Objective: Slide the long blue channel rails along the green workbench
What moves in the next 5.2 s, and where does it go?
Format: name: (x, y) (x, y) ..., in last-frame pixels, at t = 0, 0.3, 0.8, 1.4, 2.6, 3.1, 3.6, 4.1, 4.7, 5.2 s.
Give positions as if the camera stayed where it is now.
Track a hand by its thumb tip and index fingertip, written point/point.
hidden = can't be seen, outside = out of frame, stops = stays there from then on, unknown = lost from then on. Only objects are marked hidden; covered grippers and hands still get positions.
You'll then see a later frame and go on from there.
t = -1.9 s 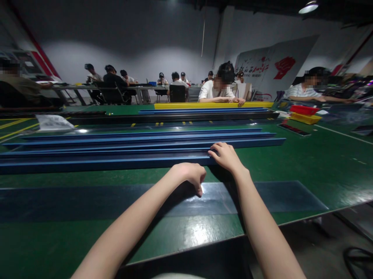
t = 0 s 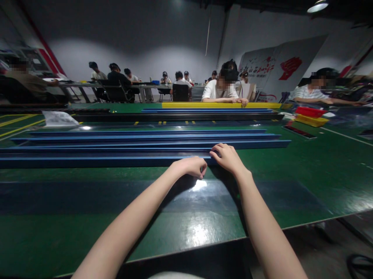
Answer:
long clear plastic sleeve: (168, 194) (161, 172) (158, 156) (158, 155) (162, 155) (169, 154) (171, 154) (192, 155) (198, 155) (203, 157)
left hand: (199, 177)/(202, 178) (198, 163)/(200, 164) (193, 146)/(195, 142) (199, 148)/(197, 150) (202, 157)/(199, 148) (198, 155)/(195, 147) (200, 155)/(198, 147) stops
right hand: (211, 152)/(211, 152) (214, 145)/(212, 146) (198, 156)/(196, 149) (203, 151)/(203, 147) (206, 150)/(205, 150) (215, 149)/(214, 149) (205, 150)/(204, 152) (218, 147)/(220, 151) (211, 149)/(211, 152) (208, 150)/(208, 152)

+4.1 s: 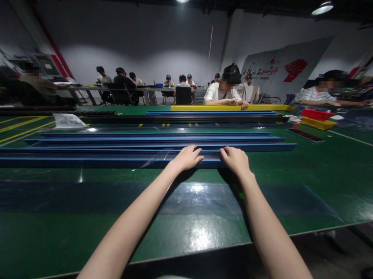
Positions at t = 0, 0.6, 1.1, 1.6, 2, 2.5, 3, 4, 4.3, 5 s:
long clear plastic sleeve: (195, 157) (201, 157) (206, 159) (216, 161) (219, 162) (246, 161) (247, 162) (265, 165) (278, 164) (279, 165)
left hand: (203, 157)/(201, 150) (203, 157)/(202, 150) (203, 156)/(202, 150) (202, 155)/(201, 150) (201, 156)/(201, 149) (204, 156)/(203, 151) (203, 156)/(202, 150) (199, 151)/(194, 154) (194, 149)/(188, 152) (199, 153)/(194, 154)
right hand: (221, 150)/(223, 154) (215, 151)/(214, 154) (212, 153)/(211, 155) (224, 149)/(223, 154) (209, 154)/(208, 155) (224, 151)/(225, 154) (210, 153)/(209, 153) (214, 152)/(214, 155) (223, 149)/(222, 153) (217, 151)/(218, 156)

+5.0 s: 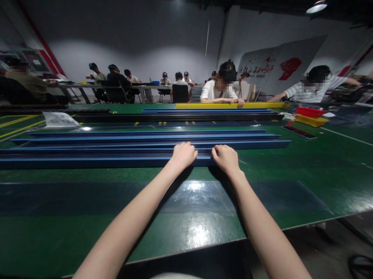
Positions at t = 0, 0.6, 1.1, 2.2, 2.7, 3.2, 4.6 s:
long clear plastic sleeve: (274, 161) (271, 161) (267, 161) (257, 160) (250, 160) (244, 159) (223, 159)
right hand: (214, 149)/(215, 154) (217, 147)/(217, 151) (212, 150)/(213, 153) (217, 148)/(216, 152) (209, 152)/(207, 151) (219, 148)/(218, 151) (214, 152)/(210, 151)

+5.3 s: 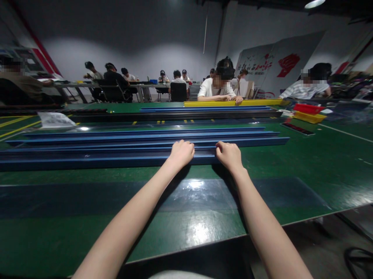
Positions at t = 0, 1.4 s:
long clear plastic sleeve: (207, 157) (195, 157)
right hand: (219, 148)/(216, 148) (212, 150)/(209, 149)

